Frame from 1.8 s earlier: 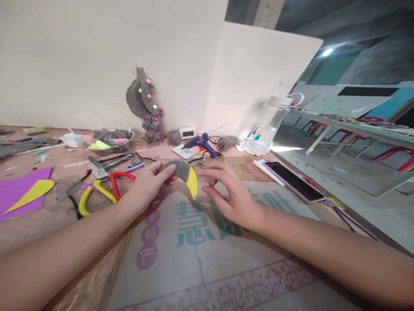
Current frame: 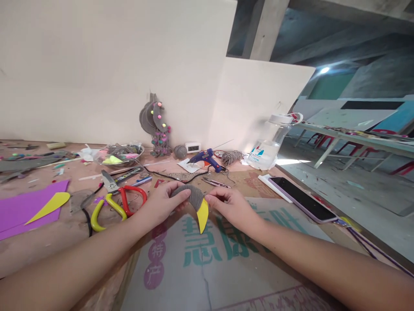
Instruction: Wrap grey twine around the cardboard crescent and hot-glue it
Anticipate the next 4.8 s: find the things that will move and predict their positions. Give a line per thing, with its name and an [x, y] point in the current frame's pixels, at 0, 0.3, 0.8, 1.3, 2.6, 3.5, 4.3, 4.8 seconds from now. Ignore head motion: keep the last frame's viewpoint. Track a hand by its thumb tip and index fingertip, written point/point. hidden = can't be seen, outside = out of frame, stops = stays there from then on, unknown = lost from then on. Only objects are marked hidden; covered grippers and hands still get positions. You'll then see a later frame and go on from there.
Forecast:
yellow crescent wrapped in grey twine: [197, 199] [198, 202] [196, 198] [196, 196] [188, 195] [187, 183] [187, 182] [185, 185]
blue hot glue gun: [206, 157] [206, 157] [206, 157] [206, 157] [206, 157] [206, 157] [210, 151] [231, 177]
left hand: [192, 191]/[189, 196] [194, 195]/[193, 198] [190, 189]/[188, 195] [190, 187]/[187, 194] [187, 185]/[182, 198] [187, 181]/[183, 191] stops
right hand: [207, 197]/[207, 206] [205, 198]/[206, 207] [215, 185]/[220, 208] [217, 185]/[213, 190] [207, 208]/[209, 209] [221, 175]/[221, 177] [211, 160]/[212, 158] [223, 186]/[223, 185]

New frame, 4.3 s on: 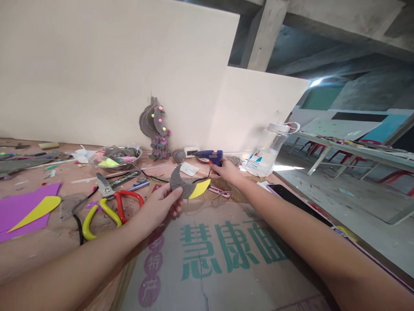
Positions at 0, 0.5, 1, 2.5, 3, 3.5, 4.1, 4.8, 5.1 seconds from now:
blue hot glue gun: [210, 156] [232, 184] [224, 206] [222, 207] [222, 206] [224, 204] [225, 200] stops
right hand: [210, 165]/[211, 163] [223, 194]/[222, 192] [216, 217]/[222, 216] [213, 215]/[213, 209] [213, 213]/[216, 209] [215, 211]/[215, 206] [217, 206]/[219, 206] [218, 204]/[216, 197] [219, 203]/[216, 197]

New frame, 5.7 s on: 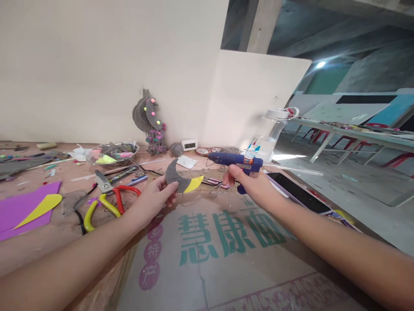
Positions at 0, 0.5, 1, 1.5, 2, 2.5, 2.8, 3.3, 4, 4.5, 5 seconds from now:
blue hot glue gun: [236, 161] [201, 151] [202, 156] stops
right hand: [229, 167]/[227, 182] [200, 157]/[201, 155] [209, 165]/[209, 156] [214, 201]/[208, 186] [236, 166]/[237, 164] [254, 148]/[251, 149] [277, 124]/[275, 118] [260, 148]/[254, 142] [249, 161]/[250, 165] [242, 160]/[239, 160] [247, 156]/[244, 156]

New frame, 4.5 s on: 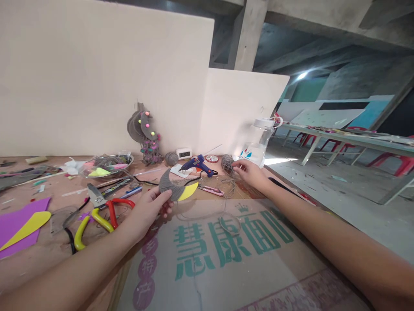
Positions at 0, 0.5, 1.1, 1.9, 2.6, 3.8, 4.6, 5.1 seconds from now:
yellow crescent wrapped in grey twine: [175, 191] [175, 191] [176, 192] [175, 192] [176, 192] hidden [194, 220] [194, 220]
oblong skein of grey twine: [228, 163] [228, 163] [231, 166] [228, 164] [220, 164] [230, 162] [236, 172] [235, 172]
left hand: [174, 190]/[171, 197] [175, 190]/[171, 198] [174, 191]/[171, 199] [175, 192]/[171, 198] [176, 192]/[171, 198] [219, 205]/[211, 225] unknown
right hand: [234, 167]/[232, 166] [239, 163]/[236, 163] [251, 206]/[245, 209] [227, 171]/[230, 174] [247, 153]/[244, 147] [244, 202]/[235, 195] [273, 153]/[267, 153] [256, 168]/[249, 168]

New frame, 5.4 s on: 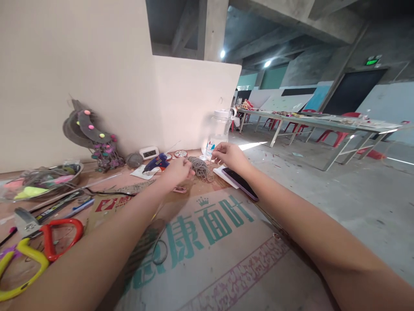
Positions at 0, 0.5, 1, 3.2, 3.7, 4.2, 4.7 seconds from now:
yellow crescent wrapped in grey twine: [139, 232] [139, 232] [139, 232] hidden [114, 219] [129, 214] [128, 213]
oblong skein of grey twine: [199, 168] [197, 163] [208, 157] [185, 163] stops
left hand: [191, 164]/[192, 170] [188, 155]/[189, 154] [168, 150]/[174, 149] unknown
right hand: [213, 157]/[211, 157] [197, 171]/[204, 160] [224, 154]/[221, 145] [186, 146]/[185, 150] [135, 206]/[137, 210] [155, 182]/[156, 193] [174, 167]/[177, 175]

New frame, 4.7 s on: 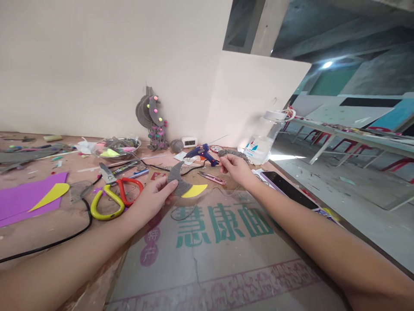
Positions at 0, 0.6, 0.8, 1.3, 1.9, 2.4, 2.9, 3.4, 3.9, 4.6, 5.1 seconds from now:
yellow crescent wrapped in grey twine: [182, 187] [182, 186] [181, 186] [180, 185] [177, 184] [179, 183] [178, 181] [176, 180] [181, 188] [186, 191] [189, 193]
blue hot glue gun: [202, 152] [200, 152] [199, 153] [223, 144] [221, 190] [201, 148] [200, 152] stops
left hand: [179, 181]/[178, 190] [179, 181]/[177, 190] [178, 180]/[177, 189] [177, 180]/[175, 189] [176, 180]/[173, 188] [177, 179]/[172, 187] [175, 177]/[170, 185] [176, 178]/[171, 185] [179, 182]/[180, 185] [186, 200]/[178, 193] [186, 200]/[181, 196]
right hand: [221, 158]/[221, 166] [202, 161]/[205, 154] [200, 160]/[202, 155] [215, 154]/[214, 154] [214, 196]/[215, 196] [200, 154]/[203, 151] [209, 157]/[209, 157] [182, 216]/[183, 219] [202, 186]/[201, 185] [201, 189]/[201, 193] [202, 187]/[201, 191]

